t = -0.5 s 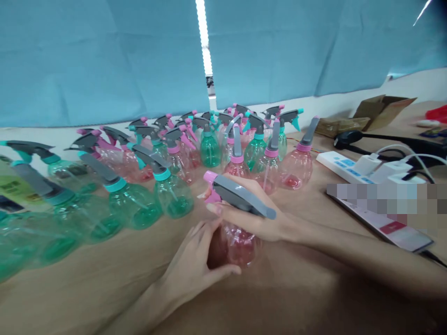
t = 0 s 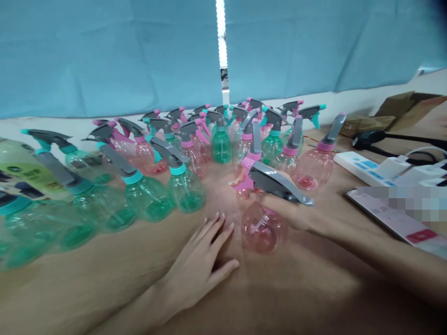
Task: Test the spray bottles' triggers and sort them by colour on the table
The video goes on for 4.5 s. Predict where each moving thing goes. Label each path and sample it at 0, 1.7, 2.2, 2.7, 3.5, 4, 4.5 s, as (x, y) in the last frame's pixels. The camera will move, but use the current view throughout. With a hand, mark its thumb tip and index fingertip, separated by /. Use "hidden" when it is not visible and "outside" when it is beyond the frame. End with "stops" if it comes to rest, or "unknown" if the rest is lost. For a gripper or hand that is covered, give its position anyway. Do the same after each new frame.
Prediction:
right hand: (258, 199)/(255, 195) (249, 191)/(261, 196) (246, 191)/(262, 193) (246, 192)/(262, 198) (246, 192)/(235, 184) (249, 198)/(238, 192) (246, 201)/(232, 184)

